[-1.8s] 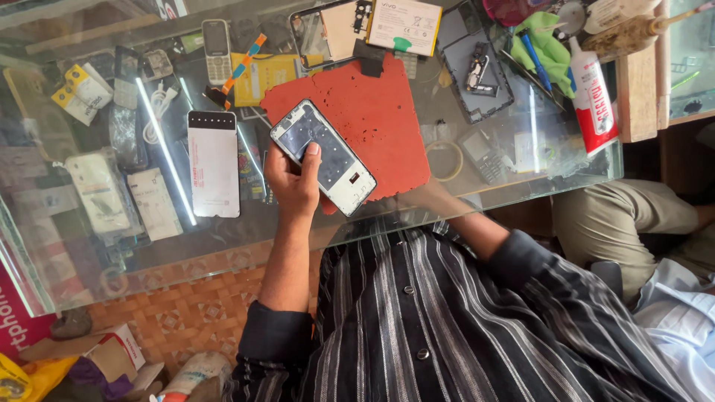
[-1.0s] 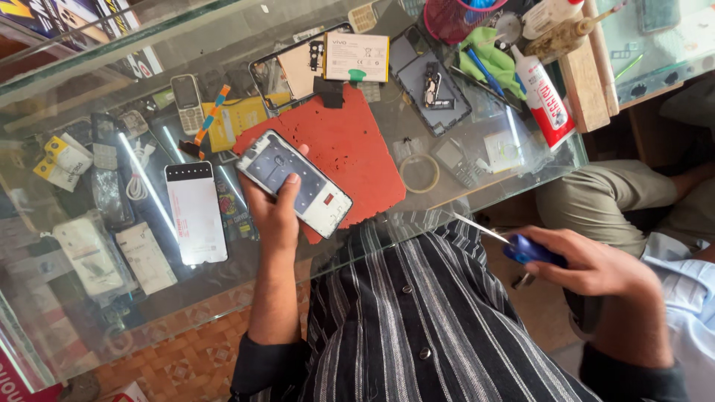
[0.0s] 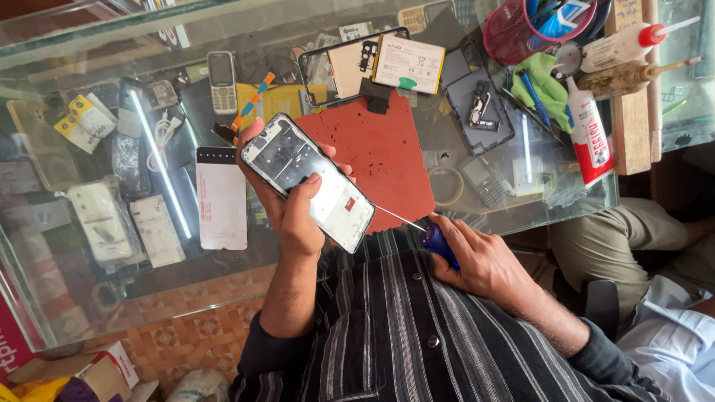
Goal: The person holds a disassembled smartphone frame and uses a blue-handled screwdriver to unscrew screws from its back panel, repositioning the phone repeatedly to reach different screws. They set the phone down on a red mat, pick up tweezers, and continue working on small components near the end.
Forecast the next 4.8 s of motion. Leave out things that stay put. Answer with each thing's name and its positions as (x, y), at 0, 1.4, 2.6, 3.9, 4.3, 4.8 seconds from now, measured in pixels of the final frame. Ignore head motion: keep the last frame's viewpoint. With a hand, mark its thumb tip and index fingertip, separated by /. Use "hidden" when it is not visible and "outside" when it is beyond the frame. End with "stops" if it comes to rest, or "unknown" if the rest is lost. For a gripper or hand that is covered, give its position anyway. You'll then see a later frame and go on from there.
disassembled smartphone frame: (307, 182) (326, 194) (367, 218) (334, 186) (327, 183) (321, 175)
blue electric screwdriver: (438, 239) (441, 246) (439, 230) (450, 226) stops
left hand: (312, 181)/(255, 119) (332, 185)/(287, 118) (373, 201)/(351, 140) (301, 165)/(336, 135) (258, 179)/(326, 130) (268, 165)/(341, 130)
right hand: (437, 259)/(436, 213) (439, 261)/(438, 217) (437, 244)/(442, 199) (454, 251)/(440, 186) (453, 254)/(436, 189) (459, 253)/(440, 184)

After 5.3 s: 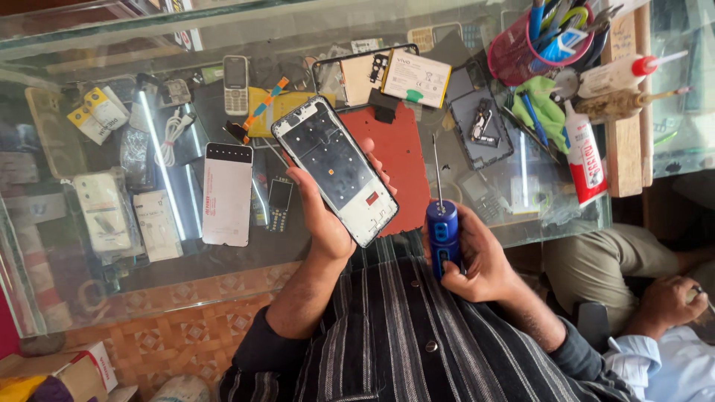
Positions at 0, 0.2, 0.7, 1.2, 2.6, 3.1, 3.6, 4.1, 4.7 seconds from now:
disassembled smartphone frame: (334, 171) (332, 173) (329, 183) (340, 185) (358, 194) (349, 192) (354, 193) (350, 191) (365, 196)
blue electric screwdriver: (444, 232) (445, 235) (446, 249) stops
left hand: (282, 170)/(366, 140) (281, 184)/(366, 151) (281, 201)/(365, 161) (296, 193)/(371, 165) (316, 192)/(384, 174) (309, 197)/(371, 169) (314, 192)/(376, 170) (310, 193)/(372, 168) (327, 195)/(390, 177)
right hand: (447, 266)/(435, 204) (444, 260)/(439, 212) (441, 266)/(444, 219) stops

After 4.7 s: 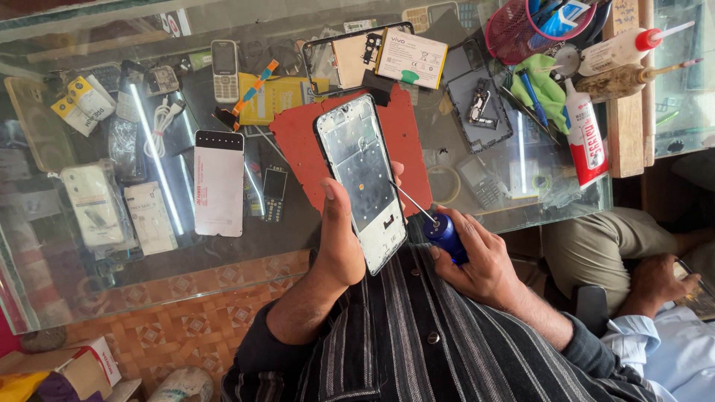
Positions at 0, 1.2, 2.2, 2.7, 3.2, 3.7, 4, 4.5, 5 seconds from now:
disassembled smartphone frame: (361, 183) (380, 192) (351, 183) (356, 185) (362, 188) (369, 189) (366, 187) (371, 189) (375, 190)
left hand: (321, 183)/(386, 163) (345, 193)/(406, 185) (319, 202)/(384, 166) (327, 202)/(387, 169) (332, 206)/(392, 172) (344, 204)/(404, 176) (338, 203)/(396, 171) (341, 199)/(404, 175) (346, 205)/(404, 174)

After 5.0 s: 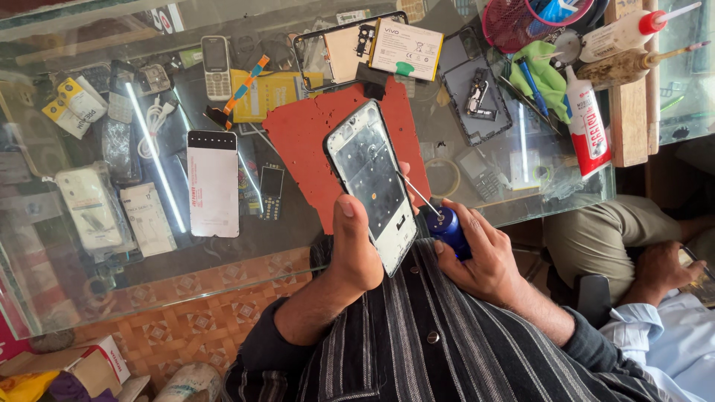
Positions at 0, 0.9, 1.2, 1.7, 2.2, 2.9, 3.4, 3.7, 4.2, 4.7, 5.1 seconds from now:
disassembled smartphone frame: (371, 188) (385, 197) (389, 199) (394, 201) (400, 204) (400, 207) (383, 202) (379, 211) (370, 218) (374, 225) (376, 221)
blue electric screwdriver: (445, 227) (445, 220) (447, 219) (449, 216) (452, 211) (463, 197) (491, 190) (481, 184) (487, 185) (489, 185) (495, 186)
left hand: (342, 204)/(401, 170) (357, 215)/(411, 166) (364, 220)/(418, 184) (374, 221)/(417, 186) (378, 220)/(420, 173) (373, 215)/(427, 179) (340, 187)/(374, 125) (345, 180)/(378, 120) (334, 179)/(387, 129) (342, 183)/(402, 138) (343, 184)/(393, 134)
right hand: (441, 244)/(451, 199) (440, 235)/(451, 191) (439, 233)/(452, 189) (442, 228)/(453, 185) (443, 221)/(456, 180) (453, 207)/(470, 167) (482, 204)/(500, 147) (475, 198)/(486, 144) (485, 197)/(491, 149) (487, 198)/(494, 149) (490, 197)/(501, 149)

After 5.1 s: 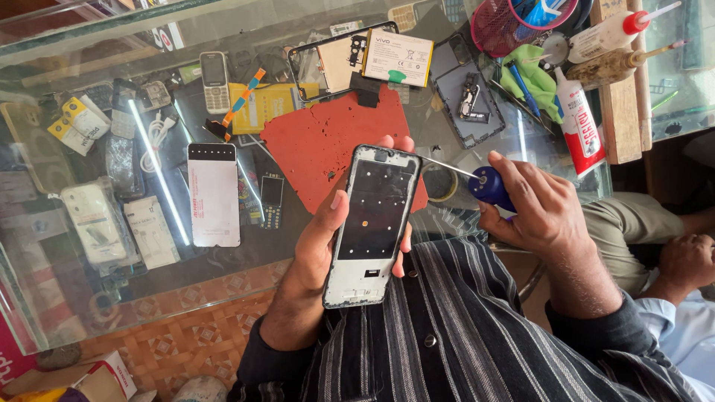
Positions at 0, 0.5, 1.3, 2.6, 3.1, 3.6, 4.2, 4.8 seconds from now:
disassembled smartphone frame: (373, 226) (373, 224) (370, 210) (374, 206) (377, 207) (376, 213) (371, 216) (375, 224)
blue electric screwdriver: (490, 188) (484, 187) (459, 197) (436, 215) (436, 211) (456, 193) (440, 209) (438, 204)
left hand: (339, 190)/(387, 140) (337, 194)/(378, 134) (365, 184)/(335, 159) (381, 176)/(377, 156) (384, 174)/(379, 157) (385, 177)/(382, 156) (358, 189)/(350, 145) (368, 192)/(359, 150)
right hand: (487, 198)/(495, 150) (483, 201)/(487, 152) (451, 216)/(461, 162) (433, 227)/(445, 181) (433, 223)/(446, 176) (450, 203)/(466, 157) (439, 223)/(442, 176) (435, 219)/(439, 171)

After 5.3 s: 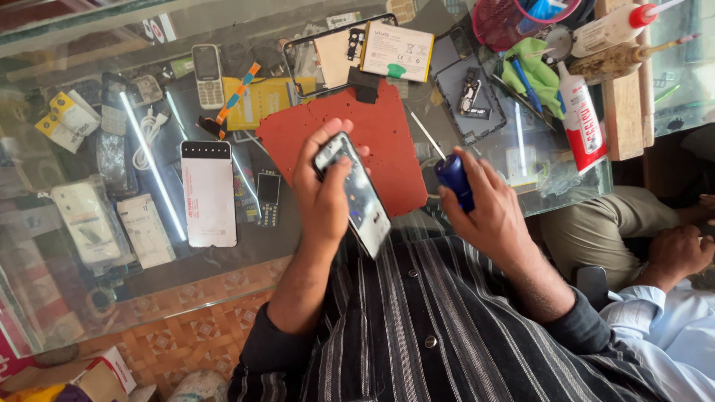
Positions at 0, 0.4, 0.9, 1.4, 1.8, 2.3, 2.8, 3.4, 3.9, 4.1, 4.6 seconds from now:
disassembled smartphone frame: (352, 194) (353, 171) (347, 163) (350, 160) (352, 160) (350, 161) (350, 162) (348, 166) (355, 170) stops
blue electric screwdriver: (454, 180) (453, 139) (473, 147) stops
thin metal tweezers: hidden hidden hidden hidden hidden outside outside (420, 122) (393, 148) (384, 132) (378, 129)
left hand: (346, 162)/(337, 125) (350, 158)/(334, 101) (342, 149)/(315, 103) (342, 141)/(320, 98) (343, 142)/(321, 98) (343, 145)/(321, 100) (344, 145)/(321, 99) (339, 147)/(315, 100) (347, 155)/(327, 105) stops
right hand: (443, 191)/(457, 146) (442, 158)/(458, 117) (524, 113)/(534, 105) outside (527, 3)/outside outside (528, 6)/(503, 10) (464, 135)/(470, 131) (391, 156)/(393, 141) (376, 131)/(375, 123) (377, 132)/(371, 117)

